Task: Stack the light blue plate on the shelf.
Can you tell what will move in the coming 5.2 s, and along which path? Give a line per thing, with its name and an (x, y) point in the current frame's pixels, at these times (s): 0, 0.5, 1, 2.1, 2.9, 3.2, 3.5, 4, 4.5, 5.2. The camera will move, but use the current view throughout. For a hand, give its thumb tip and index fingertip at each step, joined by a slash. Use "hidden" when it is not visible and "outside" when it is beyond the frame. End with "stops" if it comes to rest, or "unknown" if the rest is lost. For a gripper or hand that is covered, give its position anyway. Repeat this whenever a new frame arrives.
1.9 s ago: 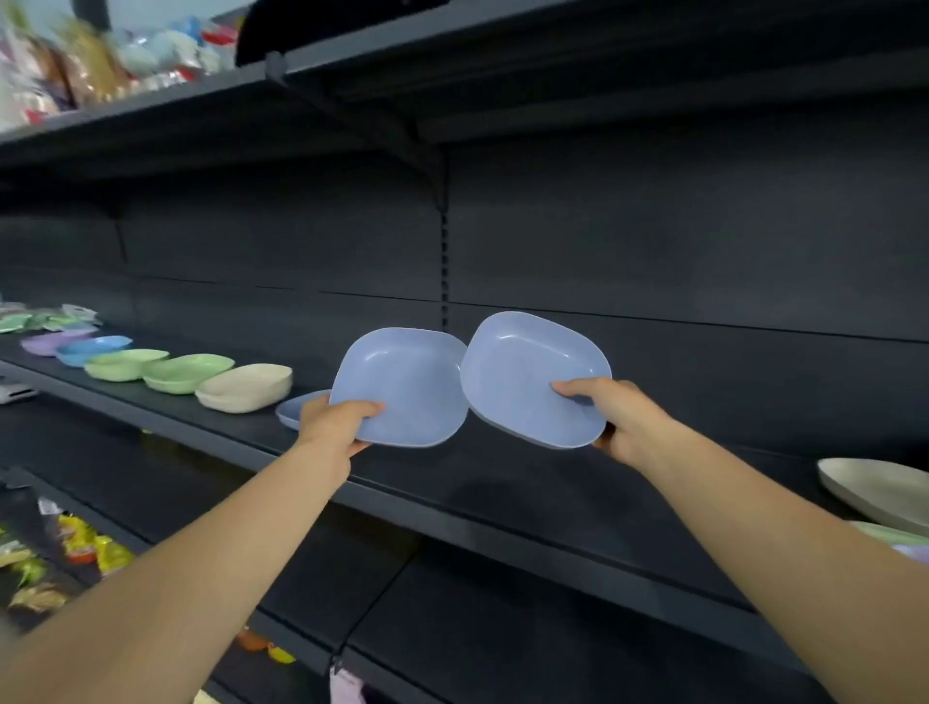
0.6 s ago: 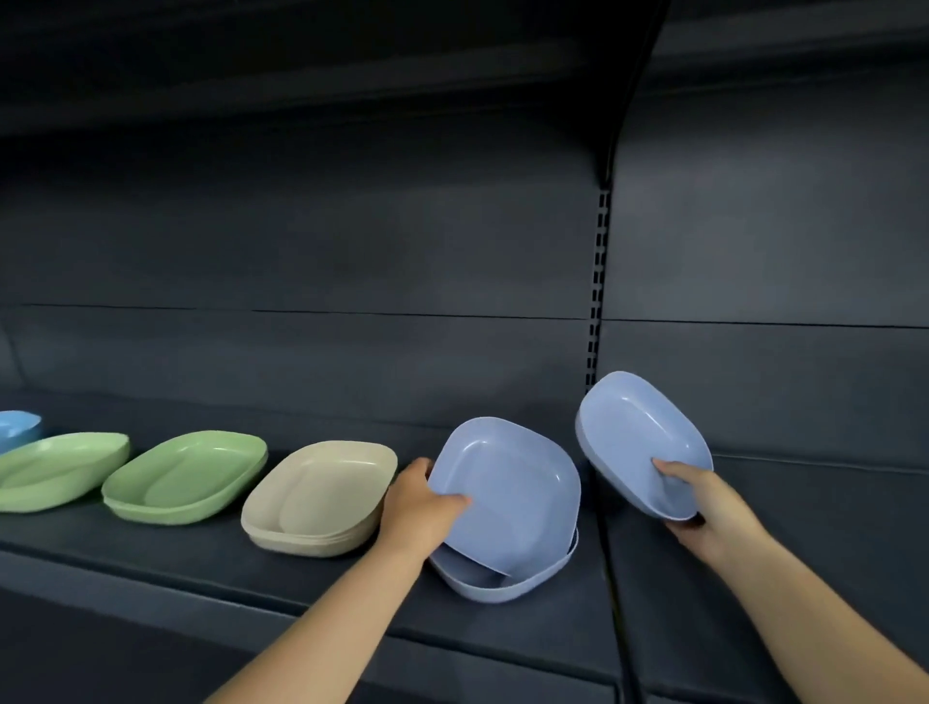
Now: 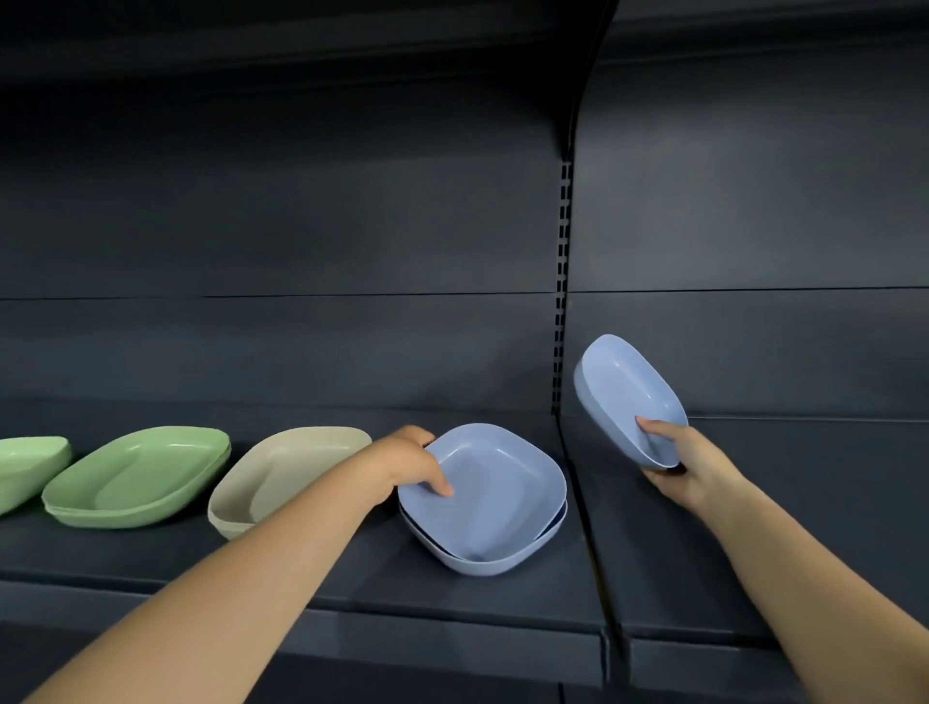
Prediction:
light blue square plate: (483, 491) (503, 497) (525, 483) hidden hidden hidden hidden hidden hidden hidden
light blue square plate: (630, 401) (626, 401) (611, 411) (526, 479) stops
left hand: (448, 492)/(446, 466) (469, 509)/(446, 471) (470, 432)/(456, 436) (468, 488)/(481, 432) outside outside outside outside outside outside
right hand: (633, 419)/(635, 416) (628, 419)/(632, 418) (621, 426)/(625, 425) (553, 518)/(554, 468) outside outside outside outside outside outside

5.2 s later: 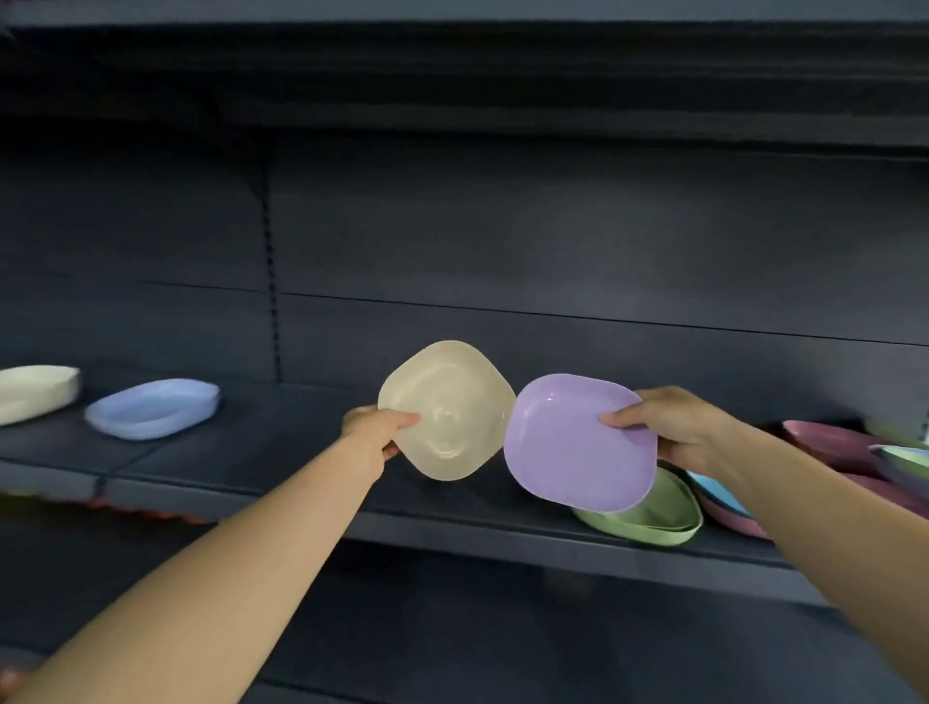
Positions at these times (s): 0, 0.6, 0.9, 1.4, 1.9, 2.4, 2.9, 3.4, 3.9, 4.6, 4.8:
beige square plate: (447, 409) (12, 425) outside outside (45, 389) (54, 401) (71, 392) stops
purple square plate: (581, 441) (172, 400) outside outside (75, 317) (66, 317) outside outside outside outside outside
left hand: (420, 421)/(406, 410) outside outside outside (13, 374)/(13, 370) (13, 395)/(25, 367) outside outside outside outside outside
right hand: (600, 427)/(597, 417) (218, 368)/(230, 359) (3, 354)/(28, 349) (41, 317)/(65, 314) (109, 305)/(127, 303) (103, 306)/(118, 303) outside outside outside outside outside

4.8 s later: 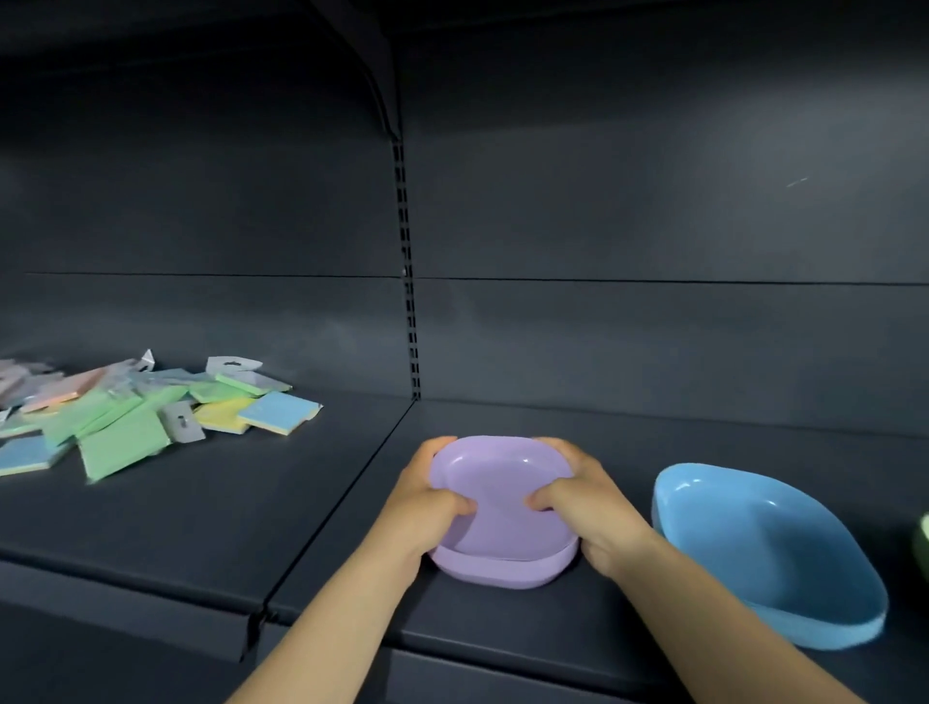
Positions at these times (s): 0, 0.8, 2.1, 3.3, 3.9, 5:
purple square plate: (502, 499) (521, 513) stops
left hand: (463, 500)/(475, 446) (661, 444)/(652, 389) unknown
right hand: (534, 503)/(517, 452) (863, 492)/(846, 417) unknown

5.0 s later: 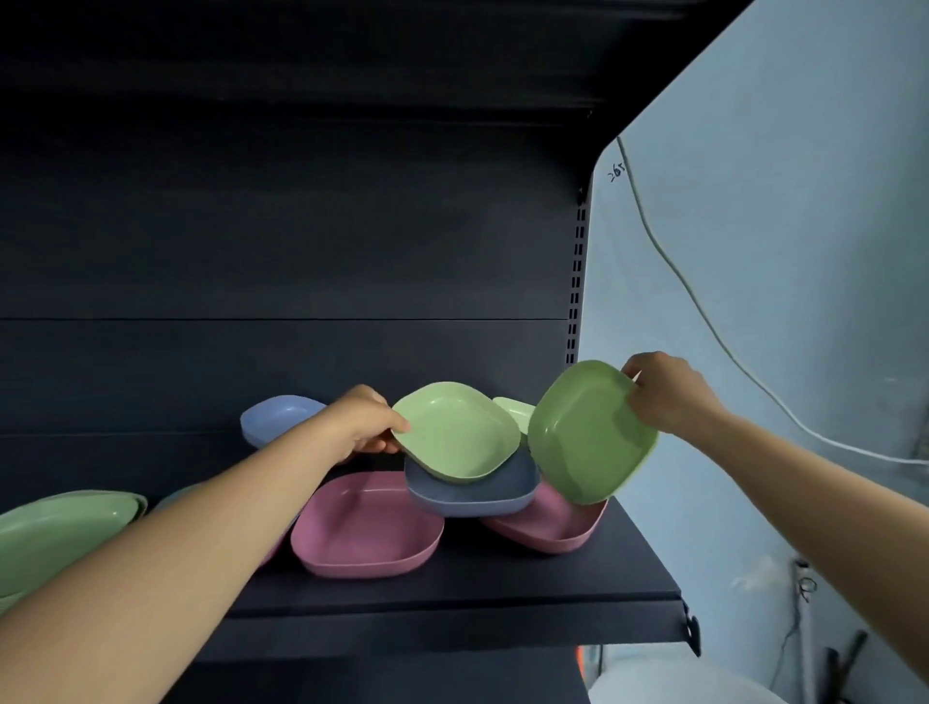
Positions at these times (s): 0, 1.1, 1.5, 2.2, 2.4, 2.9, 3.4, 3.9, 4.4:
small light green plate: (456, 430) outside outside outside outside outside outside outside outside
large green square plate: (592, 431) outside outside outside outside outside outside outside outside
left hand: (404, 430)/(397, 431) outside outside outside outside outside outside outside outside
right hand: (647, 390)/(619, 383) (60, 389)/(55, 357) outside outside outside outside outside outside outside

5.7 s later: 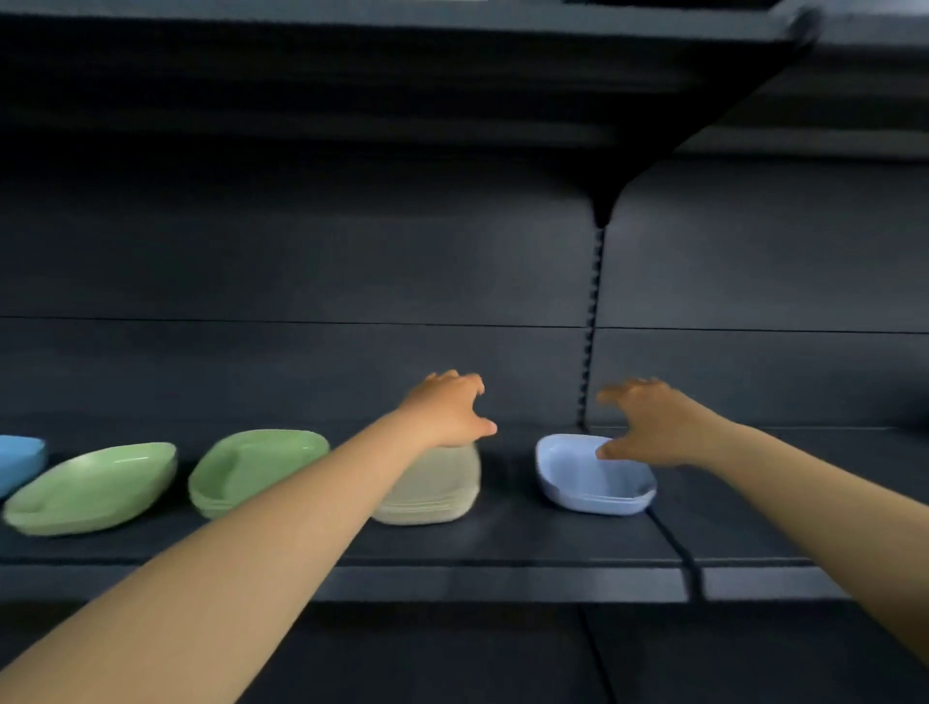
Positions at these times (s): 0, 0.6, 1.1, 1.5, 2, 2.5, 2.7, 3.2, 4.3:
small light green plate: hidden hidden outside outside outside outside outside outside (792, 406)
left hand: (497, 420)/(483, 384) outside outside outside outside outside outside outside (744, 435)/(725, 429)
right hand: (588, 452)/(590, 394) outside outside outside outside outside outside outside (901, 441)/(885, 434)

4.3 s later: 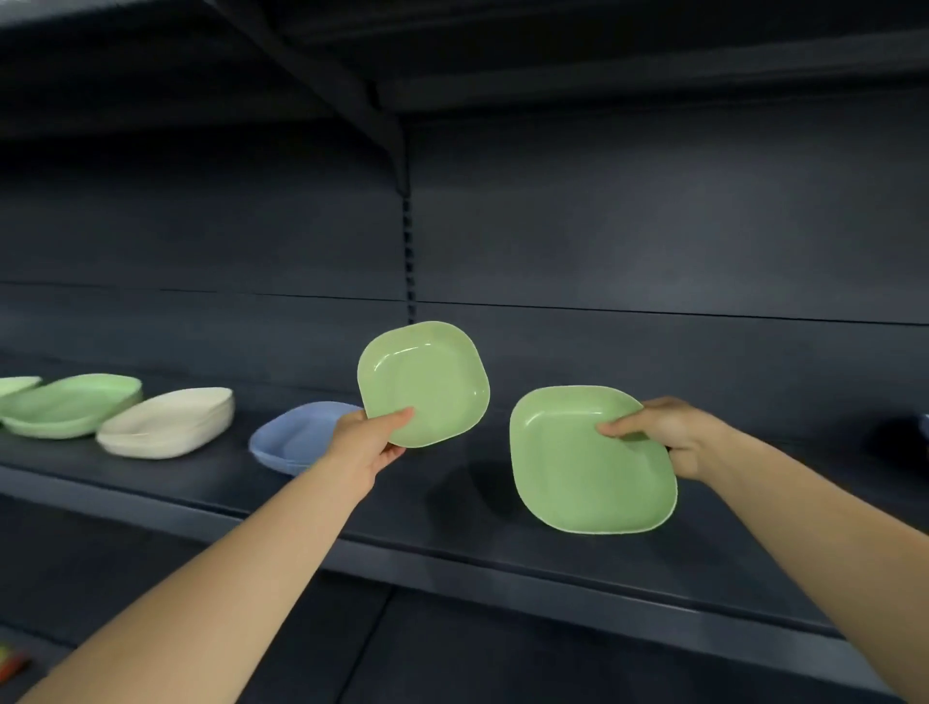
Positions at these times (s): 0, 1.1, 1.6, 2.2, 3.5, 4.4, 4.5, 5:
small light green plate: (424, 383) outside outside outside hidden hidden hidden hidden
large green square plate: (592, 459) (23, 363) (14, 381) outside hidden hidden hidden hidden
left hand: (412, 413)/(401, 406) outside outside outside (189, 381)/(219, 349) outside outside outside
right hand: (598, 439)/(595, 431) (113, 363)/(133, 359) (124, 387)/(132, 382) (89, 413)/(138, 390) (221, 408)/(268, 359) outside outside outside

